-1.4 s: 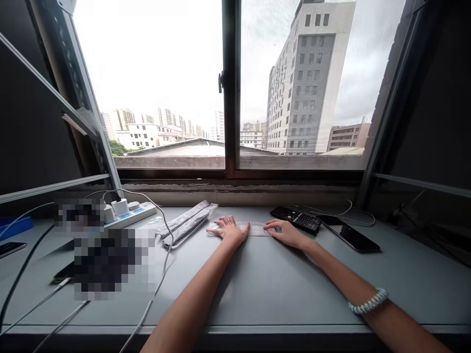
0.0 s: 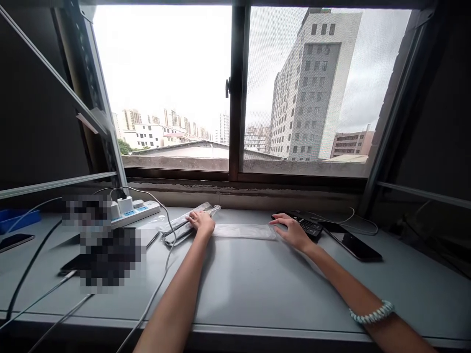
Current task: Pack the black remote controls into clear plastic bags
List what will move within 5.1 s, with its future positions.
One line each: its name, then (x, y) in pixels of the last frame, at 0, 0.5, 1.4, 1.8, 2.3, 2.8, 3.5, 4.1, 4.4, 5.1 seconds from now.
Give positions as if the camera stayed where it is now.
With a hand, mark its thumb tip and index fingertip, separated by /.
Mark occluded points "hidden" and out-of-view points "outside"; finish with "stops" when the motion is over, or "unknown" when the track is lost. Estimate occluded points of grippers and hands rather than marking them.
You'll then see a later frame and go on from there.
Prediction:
black remote control: (187, 231) (195, 224) stops
clear plastic bag: (193, 227) (201, 221) stops
left hand: (205, 219)/(202, 215) (210, 213)/(215, 210) (274, 240)/(269, 231) (272, 235)/(268, 228) (236, 220)/(231, 219) (233, 218)/(226, 223) (228, 220)/(223, 223) (238, 215)/(234, 219) (261, 229)/(254, 227) (250, 219)/(258, 223)

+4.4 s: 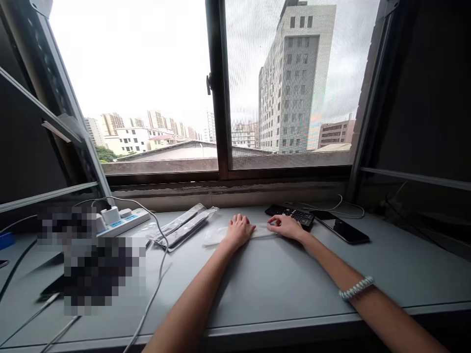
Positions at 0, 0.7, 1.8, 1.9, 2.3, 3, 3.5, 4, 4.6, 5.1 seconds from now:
clear plastic bag: (241, 233) (241, 220) (235, 232) (235, 233) (228, 235) (231, 236) (240, 234) (240, 233) (238, 237) (236, 241)
black remote control: (188, 229) (188, 229) (188, 229) (188, 229) (188, 229) (188, 229) (188, 229) (188, 229) (196, 230) (233, 214)
clear plastic bag: (193, 227) (193, 227) (193, 227) (193, 227) (193, 227) (193, 227) (193, 227) (193, 227) (202, 228) (241, 211)
left hand: (255, 226)/(249, 225) (243, 217)/(252, 220) (254, 226)/(252, 221) (251, 225)/(250, 222) (262, 233)/(262, 226) (259, 232)/(258, 224) (242, 221)/(227, 216) (237, 220)/(221, 218) (215, 217)/(216, 211) (251, 210)/(255, 196)
right hand: (268, 227)/(270, 224) (267, 224)/(268, 222) (265, 226)/(262, 222) (264, 233)/(261, 226) (264, 233)/(263, 235) (265, 236)/(265, 237) (266, 235)/(266, 237) (266, 234)/(268, 237) (270, 235)/(270, 235) (266, 219)/(267, 206)

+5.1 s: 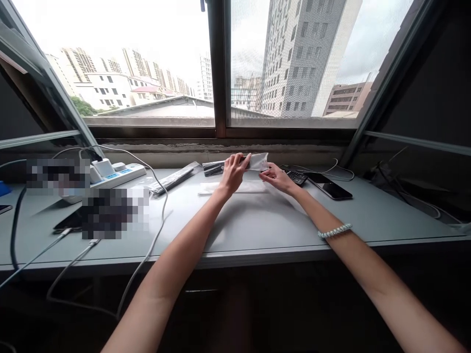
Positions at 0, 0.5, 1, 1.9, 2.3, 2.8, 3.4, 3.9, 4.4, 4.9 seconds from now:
black remote control: (227, 166) (233, 167) (225, 177) (226, 179) (223, 183) (233, 179) (246, 168) (256, 171) (265, 174) (274, 177)
clear plastic bag: (235, 164) (241, 167) (234, 172) (234, 177) (231, 182) (240, 178) (236, 168) (228, 169) (227, 184) (227, 186)
left hand: (244, 168)/(250, 155) (248, 174)/(264, 162) (243, 177)/(245, 155) (248, 179)/(247, 162) (249, 187)/(246, 170) (257, 185)/(257, 166) (240, 179)/(244, 162) (236, 160)/(229, 173) (255, 191)/(249, 184) (253, 190)/(248, 183)
right hand: (259, 176)/(261, 165) (262, 164)/(260, 163) (276, 156)/(270, 155) (265, 167)/(255, 173) (259, 178)/(254, 180) (260, 174)/(258, 179) (267, 163)/(263, 166) unknown

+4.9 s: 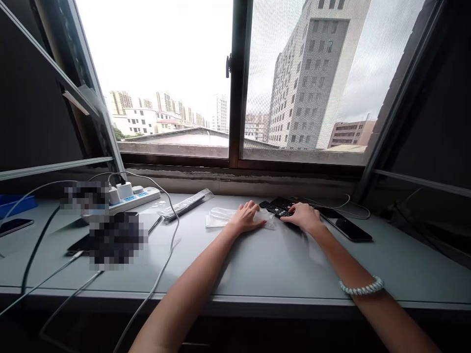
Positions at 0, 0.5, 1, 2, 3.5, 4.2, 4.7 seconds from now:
left hand: (265, 221)/(260, 213) (260, 204)/(258, 204) (270, 214)/(262, 208) (264, 213)/(257, 204) (262, 219)/(256, 207) (263, 220)/(257, 213) (266, 227)/(258, 217)
right hand: (282, 218)/(289, 214) (289, 218)/(293, 213) (282, 213)/(283, 208) (267, 213)/(268, 212) (267, 216)/(265, 219) (264, 221)/(261, 219) (264, 225)/(260, 223)

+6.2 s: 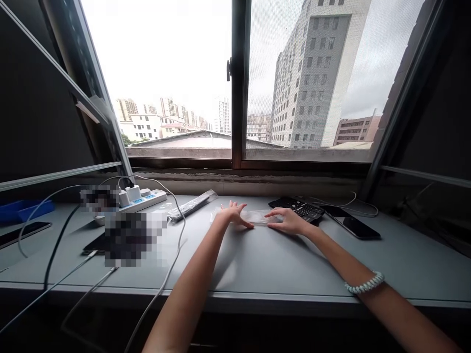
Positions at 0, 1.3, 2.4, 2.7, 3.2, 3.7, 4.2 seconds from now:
left hand: (255, 229)/(245, 206) (248, 208)/(243, 209) (253, 225)/(253, 212) (257, 214)/(249, 211) (256, 213)/(251, 216) (214, 204)/(206, 195) (205, 210)/(204, 202)
right hand: (269, 226)/(265, 220) (266, 219)/(262, 218) (272, 219)/(268, 219) (270, 226)/(268, 226) (271, 222)/(270, 226) (274, 215)/(273, 217) (273, 212)/(271, 215)

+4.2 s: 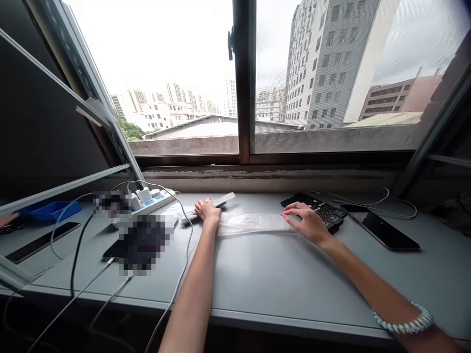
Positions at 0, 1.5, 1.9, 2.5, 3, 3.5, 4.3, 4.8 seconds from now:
clear plastic bag: (253, 223) (236, 225) (236, 225) (236, 225) (236, 225) (236, 225) (236, 225) hidden
black remote control: (204, 211) (261, 210) (266, 209) (260, 210) (257, 209) (264, 209) (328, 202) hidden
clear plastic bag: (209, 208) (268, 209) (272, 208) (267, 211) (265, 210) (270, 209) (265, 207) (264, 218)
left hand: (213, 210)/(211, 201) (266, 212)/(274, 198) (269, 212)/(278, 198) (268, 214)/(284, 199) (262, 212)/(282, 198) (263, 211)/(278, 197) (266, 204)/(259, 198) (264, 204)/(261, 213)
right hand: (285, 216)/(283, 219) (289, 205)/(288, 210) (287, 208)/(285, 206) (289, 209)/(284, 205) (288, 211)/(284, 205) (293, 207)/(287, 204) (356, 196)/(343, 192) unknown

